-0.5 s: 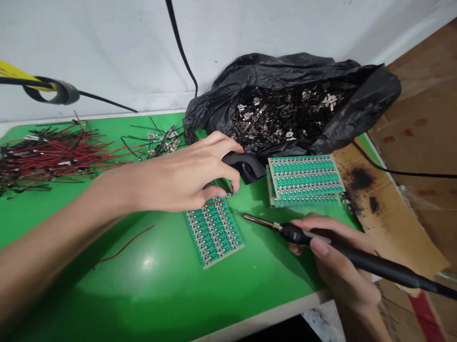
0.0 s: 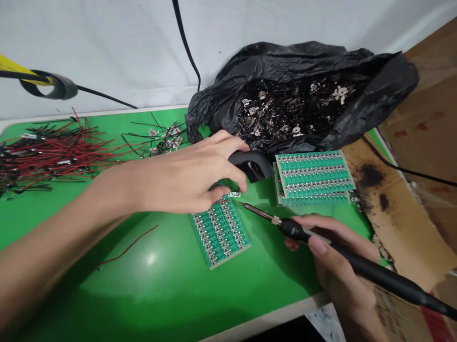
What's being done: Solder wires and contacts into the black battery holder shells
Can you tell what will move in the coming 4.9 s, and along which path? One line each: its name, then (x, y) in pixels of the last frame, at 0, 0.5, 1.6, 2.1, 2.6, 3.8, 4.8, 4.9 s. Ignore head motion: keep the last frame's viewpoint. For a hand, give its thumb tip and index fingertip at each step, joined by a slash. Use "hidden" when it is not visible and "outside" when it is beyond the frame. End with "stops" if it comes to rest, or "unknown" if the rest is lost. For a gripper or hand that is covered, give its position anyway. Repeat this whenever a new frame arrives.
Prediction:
black soldering iron: (346, 257) (346, 268) (336, 255) (333, 253) (330, 251) (332, 242) stops
left hand: (225, 188)/(241, 197) (221, 189)/(242, 200) (225, 191)/(234, 192) (224, 191)/(241, 186) (228, 189)/(249, 182) (222, 191)/(255, 177) stops
right hand: (308, 235)/(293, 220) (314, 249)/(298, 232) (294, 234)/(288, 216) (293, 233)/(286, 217) (290, 230)/(284, 217) (295, 217)/(287, 210) (294, 222)/(289, 209) (293, 223)/(288, 209)

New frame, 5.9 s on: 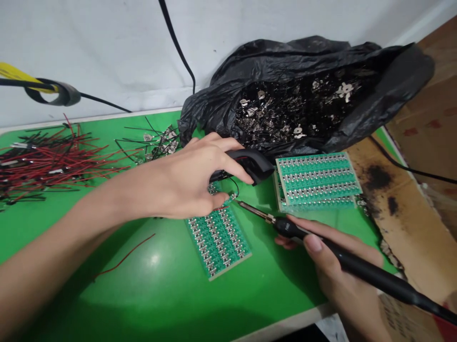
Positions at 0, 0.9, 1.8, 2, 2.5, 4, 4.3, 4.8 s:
black soldering iron: (343, 257) (341, 254) (352, 259) (352, 258) (346, 254) (339, 252) stops
thin red wire: hidden (190, 215) (207, 218) (209, 209) (212, 206) (218, 204) stops
left hand: (217, 194)/(252, 183) (158, 224)/(162, 220) (184, 216)/(190, 221) (177, 223)/(197, 212) (190, 217)/(202, 212) (184, 228)/(204, 210) (182, 231)/(204, 213) (184, 226)/(203, 209)
right hand: (296, 233)/(287, 219) (295, 232)/(289, 218) (300, 243)/(298, 221) (296, 241)/(294, 223) (292, 238)/(291, 222) stops

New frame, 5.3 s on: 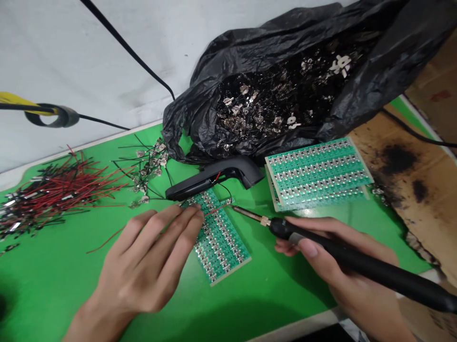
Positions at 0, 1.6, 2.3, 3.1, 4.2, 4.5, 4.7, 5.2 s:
left hand: (183, 236)/(198, 218) (188, 238)/(202, 216) (187, 232)/(199, 223) (190, 229)/(204, 215) (191, 228)/(205, 213) (193, 229)/(203, 212) (196, 229)/(205, 213) (197, 226)/(205, 212)

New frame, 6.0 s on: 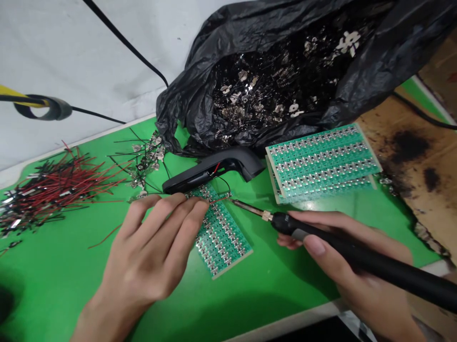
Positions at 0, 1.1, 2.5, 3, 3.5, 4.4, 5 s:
black soldering iron: (344, 252) (380, 261) (353, 251) (350, 254) (354, 263) (336, 257) (333, 255)
left hand: (194, 221)/(204, 207) (191, 216)/(201, 215) (209, 221)/(217, 204) stops
right hand: (295, 235)/(289, 218) (346, 238)/(329, 225) (291, 226)/(285, 216) (289, 229)/(285, 214) (307, 241)/(298, 220) (290, 234)/(291, 223) (293, 235)/(289, 225)

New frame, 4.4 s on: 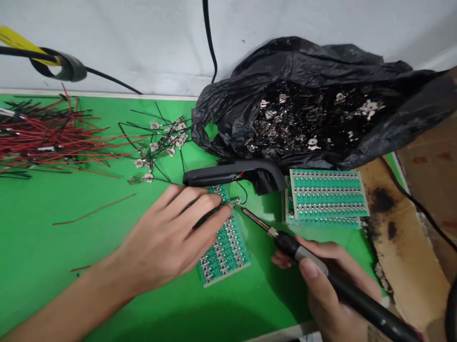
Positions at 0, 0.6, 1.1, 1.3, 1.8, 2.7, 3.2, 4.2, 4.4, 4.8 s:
right hand: (295, 253)/(291, 243) (298, 255)/(290, 244) (313, 255)/(301, 250) (301, 257)/(296, 246) (301, 255)/(294, 245) (299, 254)/(293, 246) (302, 254)/(295, 245) (296, 255)/(293, 245) stops

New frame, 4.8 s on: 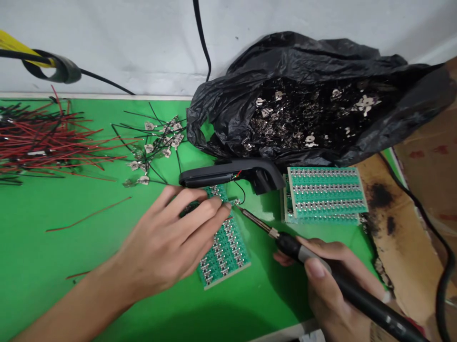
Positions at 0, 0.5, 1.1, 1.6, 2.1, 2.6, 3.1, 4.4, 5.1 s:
black soldering iron: (333, 280) (338, 283) outside outside outside outside outside (355, 321) (329, 305)
left hand: (208, 222)/(228, 209) (207, 222)/(228, 210) (207, 227)/(229, 208) (203, 215)/(223, 208) (206, 218)/(228, 210) (207, 220)/(229, 207) (207, 217)/(230, 208) (209, 221)/(230, 210) (212, 221)/(229, 209)
right hand: (299, 255)/(294, 245) (304, 257)/(297, 245) outside outside outside outside outside (304, 280)/(307, 256) (286, 270)/(285, 253)

